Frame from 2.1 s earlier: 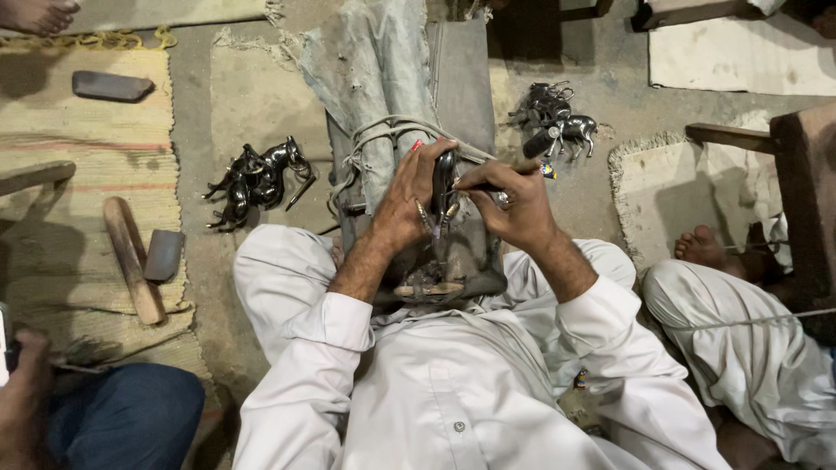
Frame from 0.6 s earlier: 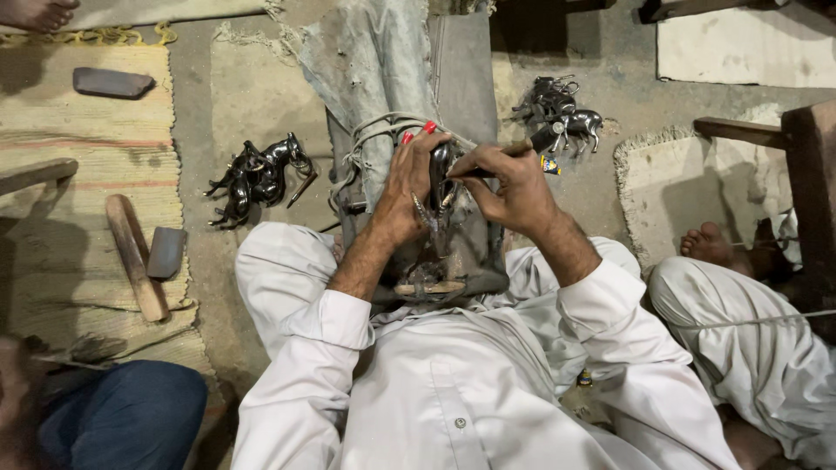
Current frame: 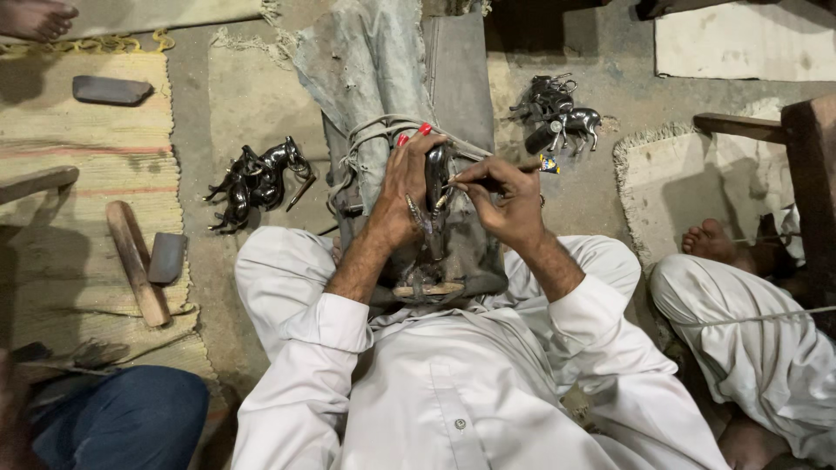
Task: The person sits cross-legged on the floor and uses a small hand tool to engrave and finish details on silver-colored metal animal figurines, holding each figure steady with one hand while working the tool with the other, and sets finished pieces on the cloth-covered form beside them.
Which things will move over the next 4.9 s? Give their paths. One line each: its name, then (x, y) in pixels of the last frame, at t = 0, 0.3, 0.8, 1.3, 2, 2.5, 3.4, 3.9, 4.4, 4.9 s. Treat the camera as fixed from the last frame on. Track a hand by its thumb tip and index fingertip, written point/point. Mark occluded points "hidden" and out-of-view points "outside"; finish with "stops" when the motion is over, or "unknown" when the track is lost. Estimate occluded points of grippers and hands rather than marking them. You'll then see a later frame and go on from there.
small wooden-handled engraving tool: (495, 176) (498, 178) (500, 210) (476, 216) (486, 188) (480, 180) (484, 189) (486, 190) (487, 193) (482, 178)
left hand: (444, 199)/(439, 136) (449, 190)/(439, 136) (451, 199)/(438, 138) (436, 195)/(412, 131) (420, 195)/(413, 147) (424, 195)/(416, 150) (422, 197)/(416, 150) (420, 201)/(416, 154) (415, 201)/(415, 155) (426, 196)/(416, 152)
right hand: (471, 183)/(464, 178) (468, 190)/(463, 187) (465, 228)/(463, 212) (433, 239)/(432, 211) (452, 194)/(451, 184) (446, 189)/(446, 178) (450, 195)/(450, 186) (452, 196)/(453, 192) (453, 207)/(455, 201) (448, 187)/(447, 177)

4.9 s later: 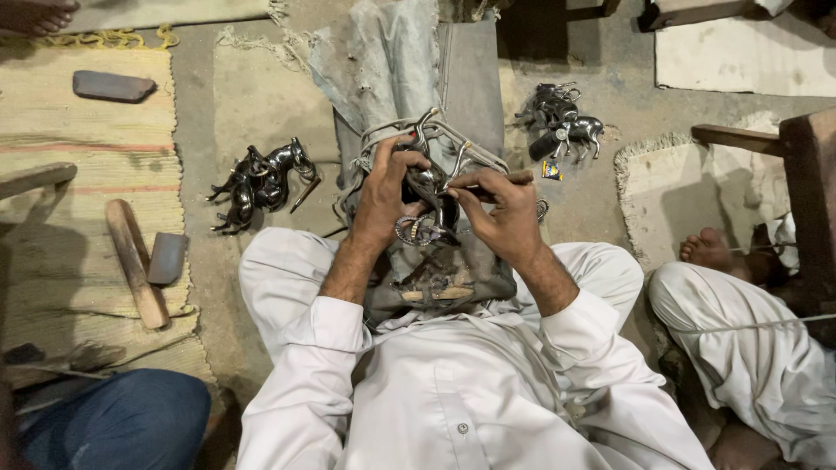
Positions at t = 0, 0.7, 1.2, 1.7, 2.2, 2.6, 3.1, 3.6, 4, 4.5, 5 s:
dark silver horned animal figurine: (428, 195) (430, 195) (429, 198) (431, 197) (431, 196) (435, 190) (466, 211) (489, 213) (486, 223) (469, 226) (439, 219)
small wooden-handled engraving tool: (489, 184) (491, 191) (496, 203) (496, 207) (478, 229) (464, 223) (515, 223) (560, 226) (539, 226) (507, 236) (488, 236)
left hand: (430, 201)/(422, 156) (422, 204)/(420, 160) (423, 203)/(419, 160) (422, 207)/(420, 163) (425, 202)/(419, 159) (421, 199)/(427, 149) (479, 270)/(453, 191) (462, 251)/(477, 193) (454, 215)/(468, 196) (458, 211)/(472, 165) (426, 154)/(451, 153)
right hand: (455, 191)/(454, 182) (461, 203)/(459, 195) (461, 206)/(463, 204) (462, 214)/(464, 210) (438, 260)/(448, 231) (418, 243)/(427, 227) (481, 222)/(486, 215) (531, 223)/(532, 220) (512, 245)/(503, 207) (463, 265)/(481, 237) (457, 250)/(464, 218)

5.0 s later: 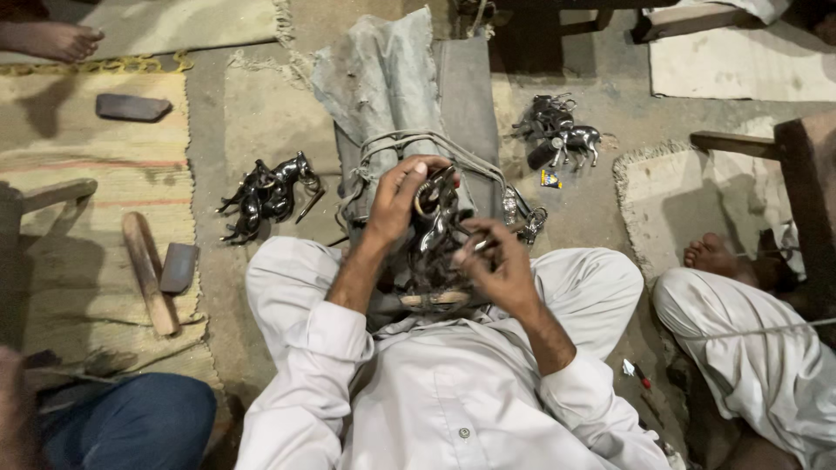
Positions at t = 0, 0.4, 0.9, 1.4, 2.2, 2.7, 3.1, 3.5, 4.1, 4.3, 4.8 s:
small wooden-handled engraving tool: (487, 243) (500, 208) (495, 197) (494, 200) (494, 211) (498, 211) (498, 212) (495, 214) (498, 215) (496, 207) (494, 201)
left hand: (425, 164)/(449, 162) (422, 166)/(444, 164) (424, 169)/(444, 167) (422, 173)/(442, 169) (423, 179)/(440, 169) (421, 180)/(439, 172) (421, 181)/(438, 172) (420, 182)/(437, 172) (402, 198)/(419, 188) stops
right hand: (457, 257)/(463, 226) (469, 208)/(473, 193) (464, 201)/(465, 195) (464, 202)/(463, 196) (466, 215)/(467, 208) (468, 209)/(470, 204) (471, 214)/(469, 207) (471, 220)/(468, 217) (465, 217)/(465, 210) (461, 209)/(462, 202) (462, 207)/(462, 202)

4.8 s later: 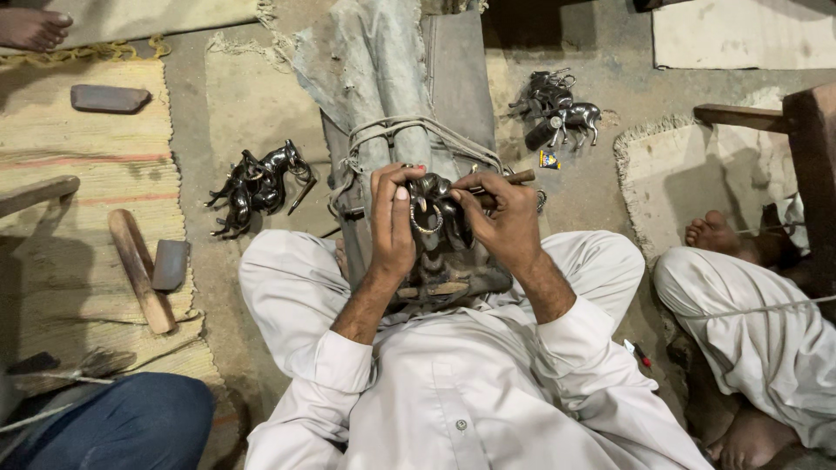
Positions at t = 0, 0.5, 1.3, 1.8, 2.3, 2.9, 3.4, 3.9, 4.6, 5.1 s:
dark silver horned animal figurine: (440, 208) (442, 209) (469, 221) (475, 221) (475, 220) (475, 222) (475, 221) (475, 221) (457, 223) (437, 213)
small wooden-handled engraving tool: (491, 185) (499, 183) (523, 191) (528, 194) (530, 198) (530, 200) (532, 203) (533, 215) (521, 201) (494, 192)
left hand: (401, 190)/(419, 177) (407, 190)/(424, 175) (437, 187)/(444, 170) (448, 188)/(439, 165) (447, 186)/(439, 164) (443, 186)/(439, 168) (442, 185)/(440, 167) (445, 185)/(438, 165) (433, 178)/(430, 160) (405, 178)/(406, 160)
right hand: (458, 193)/(458, 187) (464, 195)/(463, 191) (487, 200)/(489, 198) (492, 203)/(495, 201) (494, 207)/(495, 203) (497, 202)/(500, 200) (498, 204)/(500, 203) (499, 217)/(499, 211) (491, 200)/(492, 197) (463, 193)/(464, 189)

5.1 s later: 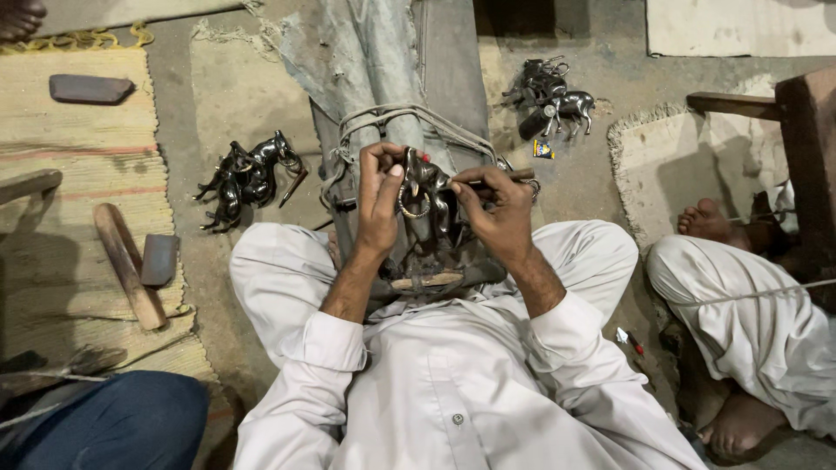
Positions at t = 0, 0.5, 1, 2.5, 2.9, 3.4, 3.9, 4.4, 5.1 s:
dark silver horned animal figurine: (431, 204) (431, 206) (431, 207) (443, 217) (451, 227) (460, 203) (452, 215) (443, 215) (445, 216)
small wooden-handled engraving tool: (489, 181) (489, 182) (491, 187) (497, 220) (527, 203) (484, 217) (478, 195) (464, 197) (490, 196)
left hand: (398, 169)/(399, 150) (398, 174)/(398, 154) (397, 174)/(398, 154) (405, 197)/(423, 184) (417, 236)/(410, 226) (453, 245)/(438, 237) (432, 251)/(419, 201) (442, 225)/(445, 173) (443, 222)/(433, 163)
right hand: (457, 184)/(458, 179) (456, 186)/(459, 182) (457, 194)/(459, 191) (444, 247)/(472, 194) (467, 236)/(484, 184) (451, 215)/(455, 210) (446, 212)/(457, 218) (431, 225)/(454, 225) (468, 191)/(454, 186)

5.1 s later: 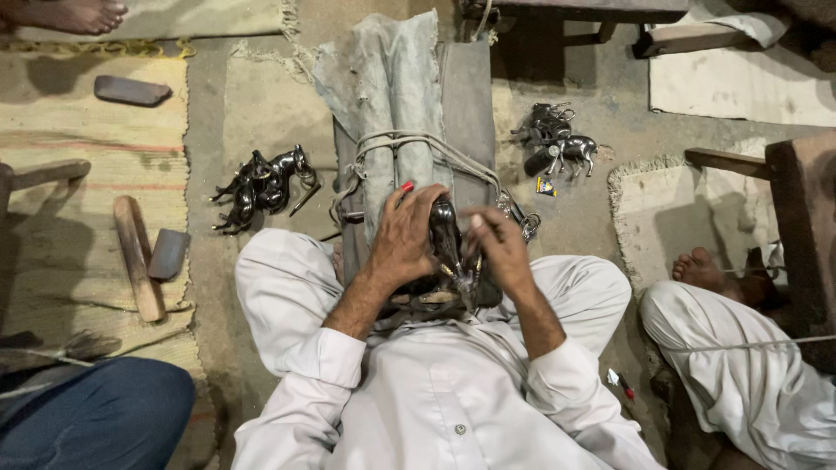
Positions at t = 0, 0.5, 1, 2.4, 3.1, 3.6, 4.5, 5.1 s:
small wooden-handled engraving tool: (491, 226) (526, 209) (507, 204) (503, 196) (501, 216) (506, 205) (498, 204) (496, 216)
right hand: (471, 219)/(458, 213) (495, 210)/(503, 191) (472, 209)/(472, 201) (464, 211)/(465, 206) (474, 233)/(467, 226) (475, 213)/(476, 208) (466, 218)/(467, 211) (464, 227)/(465, 223)

